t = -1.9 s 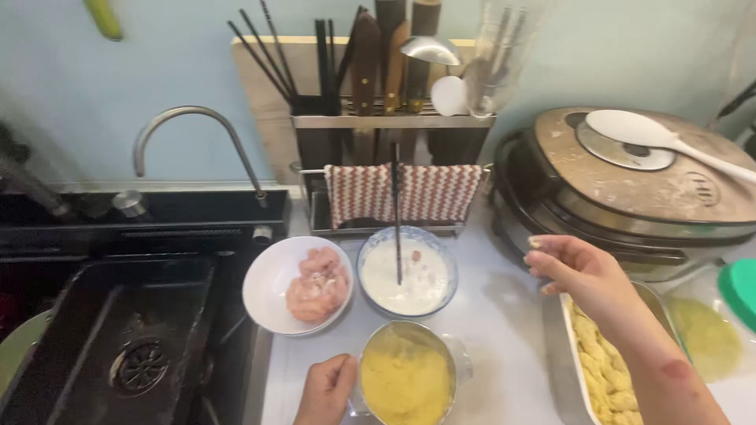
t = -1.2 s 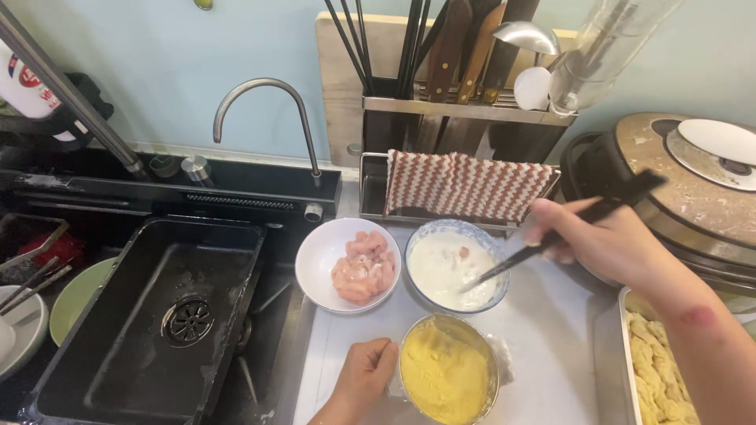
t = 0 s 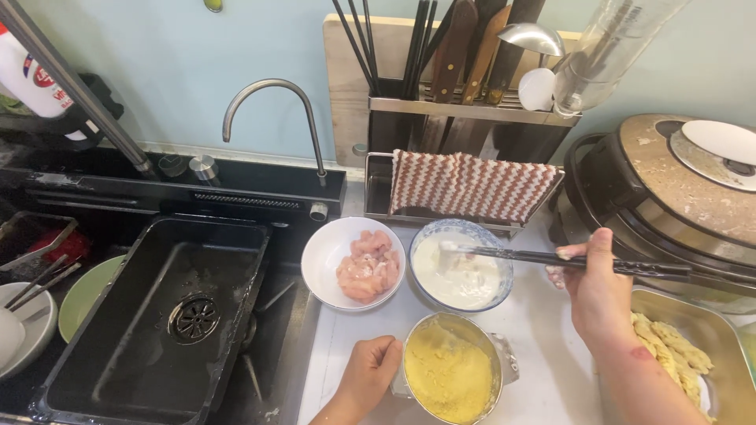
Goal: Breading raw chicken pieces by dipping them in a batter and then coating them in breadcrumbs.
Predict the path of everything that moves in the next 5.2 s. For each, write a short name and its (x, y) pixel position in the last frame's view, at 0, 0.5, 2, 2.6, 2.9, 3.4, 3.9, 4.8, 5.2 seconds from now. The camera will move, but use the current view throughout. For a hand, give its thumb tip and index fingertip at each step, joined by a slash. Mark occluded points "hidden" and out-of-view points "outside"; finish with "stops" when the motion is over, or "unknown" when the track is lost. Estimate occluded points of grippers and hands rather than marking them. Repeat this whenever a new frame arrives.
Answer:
pair of black chopsticks: (569, 260) (613, 261) (668, 275) (667, 278) (669, 273) (654, 282) (582, 300) (459, 203) (459, 203)
chicken piece: (448, 254) (479, 243) (509, 249) (505, 256) (505, 249) (491, 269) (445, 359) stops
right hand: (605, 235)/(569, 255) (656, 232)/(610, 254) (707, 244)/(659, 267) (693, 245)/(645, 271) (718, 242)/(662, 267) (729, 247)/(682, 281) (554, 278)/(538, 300) (449, 373)/(454, 398) (452, 371)/(447, 359)

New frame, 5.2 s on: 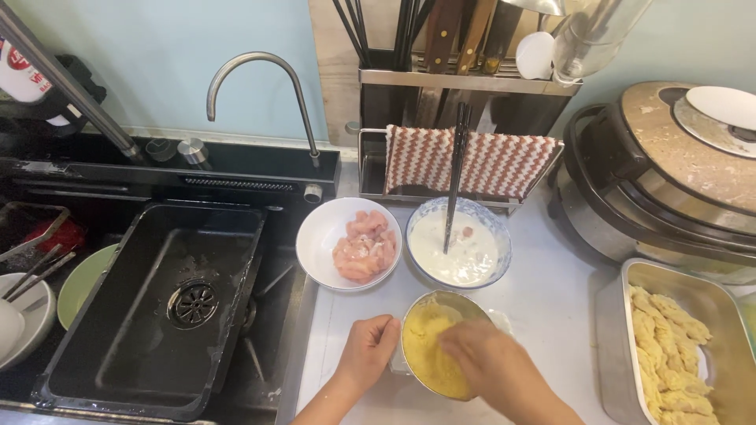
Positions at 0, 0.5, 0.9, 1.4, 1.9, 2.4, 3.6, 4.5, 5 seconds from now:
chicken piece: (438, 333) (433, 331) (428, 328) (420, 340) (422, 339) (423, 339) (428, 339) (471, 313) (665, 297)
right hand: (449, 347)/(444, 336) (438, 351)/(431, 304) (435, 354)/(427, 317) (431, 355)/(421, 328) (433, 349)/(425, 318) (430, 353)/(423, 327) (436, 352)/(427, 329) (481, 325)/(465, 304) (683, 316)/(687, 296)

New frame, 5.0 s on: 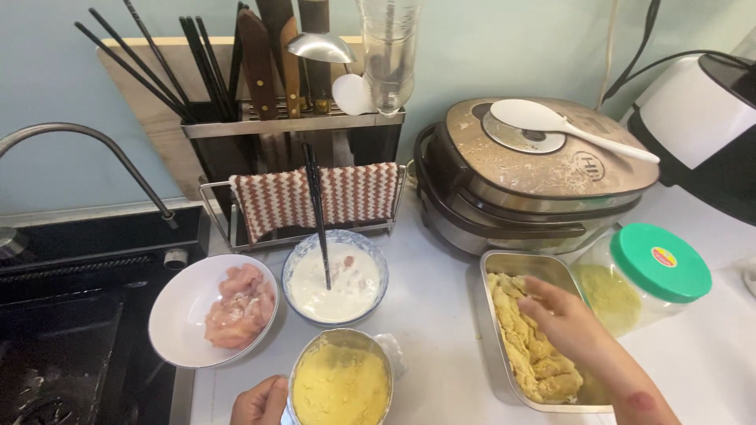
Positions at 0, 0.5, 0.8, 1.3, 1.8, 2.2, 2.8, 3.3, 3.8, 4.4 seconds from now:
pair of black chopsticks: (319, 216) (318, 217) (365, 231) (390, 239) (372, 271) (439, 241) (432, 265) (469, 244) (469, 243) (474, 250)
chicken piece: hidden hidden hidden hidden hidden (324, 262) (339, 288) (362, 260) (354, 255) (366, 270)
left hand: (282, 384)/(291, 396) (283, 383)/(284, 406) (285, 384)/(282, 410) (280, 387)/(275, 413) stops
right hand: (520, 300)/(524, 280) (304, 220)/(319, 228) (327, 221)/(344, 246) (354, 234)/(351, 249) (337, 284)/(342, 283) (441, 213)/(420, 238) (427, 237)/(415, 263) (471, 211)/(452, 242) (479, 209)/(457, 241) (476, 219)/(460, 248)

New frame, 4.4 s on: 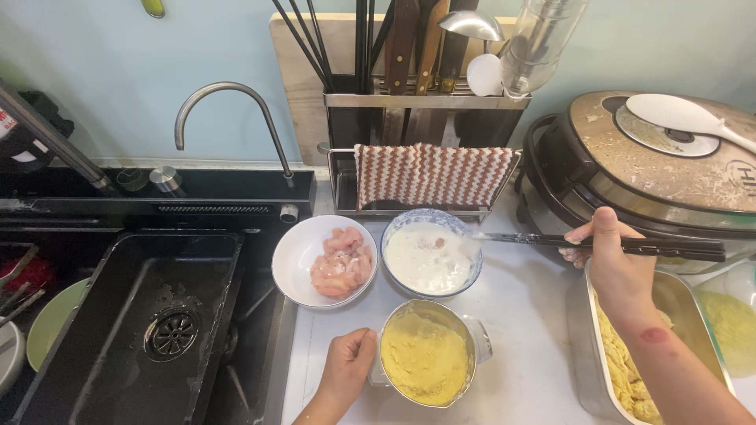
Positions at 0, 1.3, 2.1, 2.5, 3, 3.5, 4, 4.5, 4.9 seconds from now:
pair of black chopsticks: (597, 243) (551, 238) (426, 193) stops
chicken piece: (470, 246) (425, 347) (425, 347) (425, 347) hidden hidden hidden hidden hidden
right hand: (609, 209)/(580, 239) (538, 206)/(513, 244) (427, 287)/(443, 303) (422, 377)/(441, 387) (415, 365)/(401, 334) (413, 366)/(404, 325) (412, 361)/(400, 337) (405, 352)/(406, 325) (408, 354)/(402, 330)

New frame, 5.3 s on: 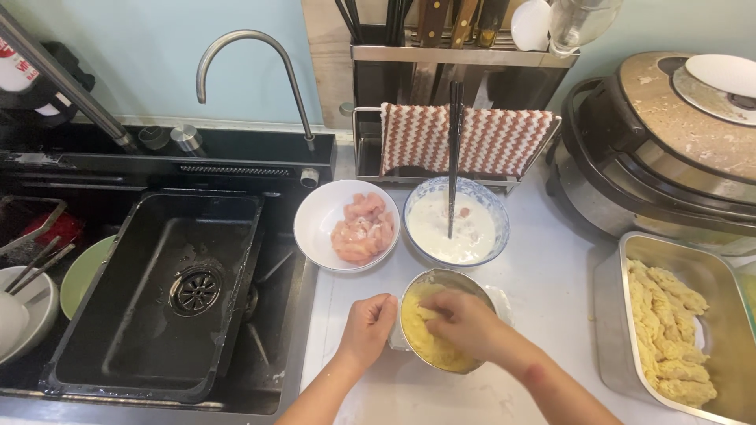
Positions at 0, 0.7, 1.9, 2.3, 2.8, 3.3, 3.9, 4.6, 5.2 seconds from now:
pair of black chopsticks: (454, 161) (454, 161) (454, 161) (454, 162) (548, 186) (535, 209) (510, 241) (592, 214) (632, 222)
chicken piece: (426, 315) (428, 310) (643, 248) (674, 270) stops
chicken piece: hidden hidden hidden hidden hidden hidden hidden (470, 193) (491, 201)
right hand: (431, 322)/(425, 300) (434, 318)/(425, 300) (670, 241)/(665, 226) (456, 152)/(459, 158) (517, 190)/(509, 182) (545, 182)/(522, 203) (480, 242)/(485, 234) (639, 185)/(599, 207) (681, 190)/(635, 217)

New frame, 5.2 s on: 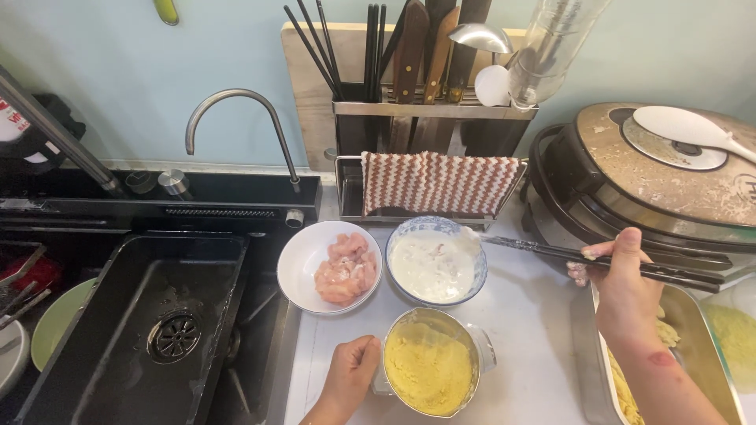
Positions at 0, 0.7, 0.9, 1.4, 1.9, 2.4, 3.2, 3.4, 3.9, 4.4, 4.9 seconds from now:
pair of black chopsticks: (597, 260) (607, 265) (609, 261) (520, 336) (462, 217) (429, 205) stops
chicken piece: (468, 241) (475, 249) (468, 241) (417, 361) (414, 357) (414, 357) hidden hidden hidden (404, 351) hidden
right hand: (634, 231)/(598, 256) (637, 233)/(604, 260) (663, 233)/(624, 256) (523, 309)/(510, 332) (454, 168)/(455, 216) (428, 289)/(439, 308) (411, 371)/(404, 338) (416, 375)/(410, 331) (409, 370)/(407, 335) stops

